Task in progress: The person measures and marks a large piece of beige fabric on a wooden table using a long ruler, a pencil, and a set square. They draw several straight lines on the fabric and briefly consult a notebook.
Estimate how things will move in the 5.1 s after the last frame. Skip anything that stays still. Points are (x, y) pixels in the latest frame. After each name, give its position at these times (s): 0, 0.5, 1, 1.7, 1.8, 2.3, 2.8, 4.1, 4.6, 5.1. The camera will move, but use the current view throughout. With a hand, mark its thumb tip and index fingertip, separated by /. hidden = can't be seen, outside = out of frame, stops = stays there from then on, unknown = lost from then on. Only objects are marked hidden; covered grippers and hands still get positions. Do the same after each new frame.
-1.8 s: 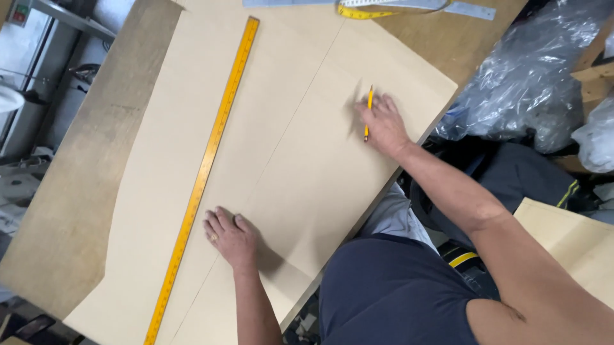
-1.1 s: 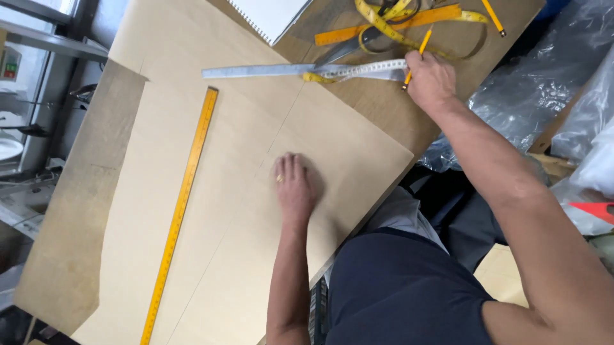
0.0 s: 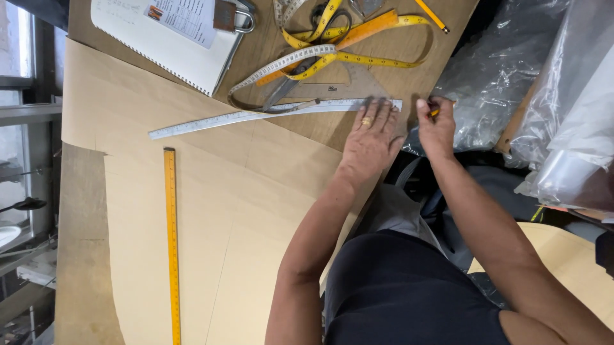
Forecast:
yellow pencil: (434, 113) (429, 112) (427, 109) (437, 107) (437, 107) (434, 112) (445, 131) (280, 111) (274, 103) (299, 170)
clear plastic set square: (347, 84) (347, 84) (379, 96) (374, 101) (374, 99) (369, 89) (361, 143) (267, 225) (273, 209) (276, 210)
curved metal ruler: (276, 111) (277, 112) (274, 120) (264, 122) (264, 122) (264, 122) (264, 122) (224, 130) (227, 118) (257, 134)
yellow and white measuring tape: (321, 53) (321, 53) (321, 53) (343, 68) (343, 65) (311, 48) (306, 55) (297, 67) (292, 60) (300, 75)
black-handled scissors: (297, 69) (297, 69) (297, 69) (348, 71) (348, 69) (297, 52) (282, 67) (276, 84) (278, 95) (275, 97)
short orange ruler: (328, 48) (328, 48) (328, 48) (328, 48) (328, 48) (328, 48) (328, 48) (328, 48) (353, 72) (344, 77)
left hand: (406, 140)/(396, 111) (390, 114)/(366, 85) (372, 140)/(361, 110) (315, 105)/(311, 86) (313, 105)/(312, 88) (275, 92)/(273, 84) (355, 148)/(354, 120) (301, 230)/(272, 230) (300, 214)/(273, 218) (267, 261)/(246, 273)
right hand: (420, 100)/(433, 98) (414, 95)/(422, 102) (400, 103)/(417, 103) (402, 106)/(426, 105) (403, 105)/(424, 106) (415, 106)/(424, 107) (421, 137)/(424, 144) (274, 126)/(272, 113) (268, 117)/(264, 105) (296, 185)/(282, 169)

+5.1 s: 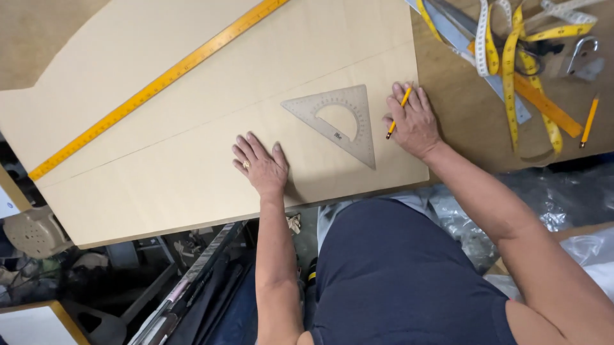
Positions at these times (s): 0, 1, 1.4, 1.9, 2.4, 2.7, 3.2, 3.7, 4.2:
yellow pencil: (399, 111) (424, 49) (401, 99) (400, 97) (402, 97) stops
clear plastic set square: (341, 118) (347, 110) (351, 96) (355, 94) stops
left hand: (280, 145)/(249, 135) (372, 132)/(353, 102) (380, 116)/(364, 82) (375, 108)/(354, 78) (380, 111)/(360, 79) stops
right hand: (381, 119)/(389, 97) (406, 60)/(413, 42) (386, 108)/(391, 93) (386, 106)/(385, 89) (387, 106)/(387, 89) (387, 107)/(386, 90) (390, 107)/(387, 90) (389, 107)/(387, 88) (387, 102)/(388, 87)

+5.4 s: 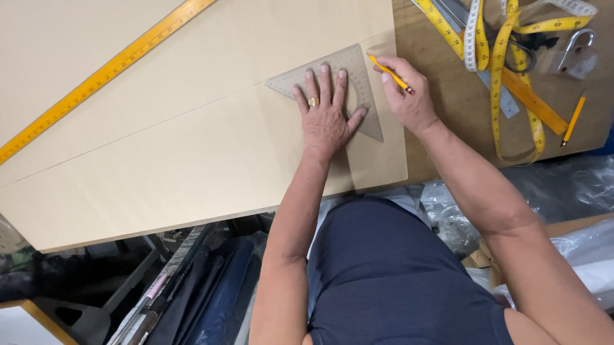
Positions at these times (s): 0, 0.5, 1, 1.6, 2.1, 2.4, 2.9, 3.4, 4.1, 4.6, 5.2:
yellow pencil: (390, 74) (382, 71) (406, 155) (407, 153) (408, 153) (408, 153) (409, 154) (408, 154) (406, 159) (439, 156) (401, 107)
clear plastic set square: (337, 88) (337, 89) (339, 90) (349, 115) (353, 132) (354, 132) (353, 134) (354, 134) (355, 134) (355, 133) (331, 108)
left hand: (366, 109)/(342, 72) (367, 110)/(343, 72) (370, 111)/(346, 72) (378, 134)/(354, 100) (381, 150)/(361, 118) (380, 152)/(362, 118) (380, 152)/(361, 120) (381, 152)/(361, 119) (383, 151)/(363, 120) (382, 151)/(362, 119) (325, 143)/(301, 122)
right hand: (387, 75)/(380, 62) (381, 76)/(372, 55) (406, 158)/(395, 146) (408, 155)/(395, 143) (409, 156)/(397, 142) (404, 156)/(395, 143) (405, 156)/(396, 143) (405, 156)/(395, 143) (403, 163)/(395, 149) (433, 160)/(422, 141) (394, 124)/(390, 101)

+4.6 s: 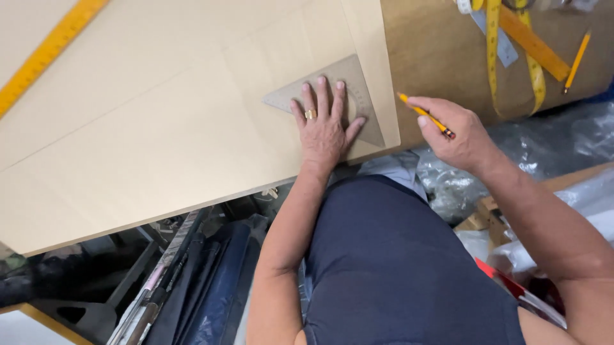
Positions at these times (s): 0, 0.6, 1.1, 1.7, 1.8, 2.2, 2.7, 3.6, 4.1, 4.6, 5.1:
yellow pencil: (426, 115) (382, 65) outside outside outside outside (368, 2) stops
clear plastic set square: (335, 100) (305, 73) (307, 35) outside outside outside outside outside stops
curved metal ruler: (496, 40) (496, 40) outside outside stops
yellow and white measuring tape: (504, 53) (504, 53) outside outside stops
left hand: (365, 118)/(341, 83) (302, 113)/(273, 91) (335, 73)/(313, 17) outside (325, 2)/outside (327, 3)/outside (329, 0)/outside (334, 20)/outside stops
right hand: (419, 121)/(406, 100) (375, 85)/(369, 58) outside outside outside outside (366, 6)/outside stops

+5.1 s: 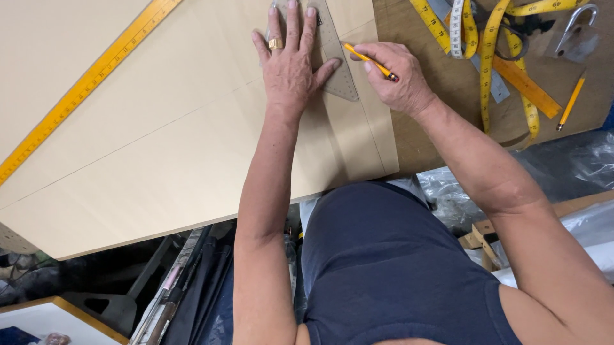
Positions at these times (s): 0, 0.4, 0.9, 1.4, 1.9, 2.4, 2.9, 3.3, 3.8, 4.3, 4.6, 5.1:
yellow pencil: (370, 61) (370, 61) (361, 35) outside outside (386, 88) (361, 67) (360, 66) (354, 57) (387, 104) (359, 140) (295, 181)
clear plastic set square: (313, 34) (313, 35) (307, 27) (305, 22) (307, 22) (304, 29) (305, 39) (306, 40) (305, 40) (304, 43) (292, 69) (235, 140)
left hand: (339, 61)/(310, 8) (340, 61)/(310, 9) (339, 61)/(308, 6) (337, 62)/(308, 9) (340, 62)/(311, 7) (335, 67)/(306, 13) (336, 76)/(308, 26) (336, 75)/(309, 25) (336, 76)/(309, 25) (336, 77)/(306, 26) (324, 96)/(293, 53) (226, 162)/(193, 146)
right hand: (367, 64)/(356, 49) (368, 64)/(356, 50) (357, 39)/(347, 21) outside outside (382, 95)/(365, 80) (356, 71)/(348, 54) (355, 70)/(345, 53) (349, 62)/(339, 43) (371, 106)/(362, 116) (351, 143)/(347, 133) (296, 183)/(287, 162)

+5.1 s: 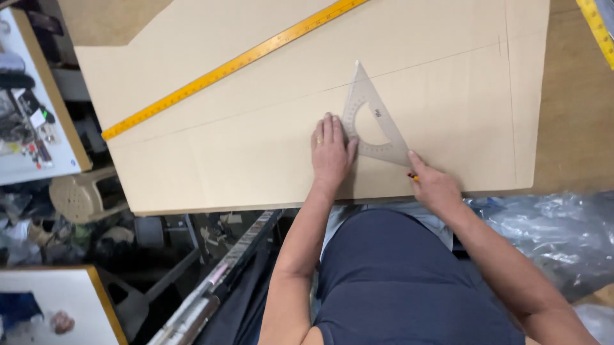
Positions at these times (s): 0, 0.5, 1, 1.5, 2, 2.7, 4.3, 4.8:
yellow pencil: (413, 176) (385, 179) (403, 178) (506, 155) (563, 140) outside (514, 41) (534, 63)
clear plastic set square: (371, 123) (355, 127) (328, 84) (280, 5) stops
yellow and white measuring tape: (597, 29) (597, 29) (597, 29) (597, 29) outside (536, 105) (374, 99) (412, 68)
left hand: (357, 140)/(336, 117) (333, 127)/(328, 116) (304, 85)/(307, 85) (335, 98)/(338, 95) (468, 137)/(461, 136) (399, 111)/(397, 138) (159, 191)/(165, 187) (315, 137)/(299, 118)
right hand: (414, 179)/(411, 155) (389, 187)/(395, 159) (400, 183)/(411, 158) (502, 155)/(506, 146) (563, 150)/(566, 140) outside (514, 42)/(521, 34) (539, 69)/(550, 35)

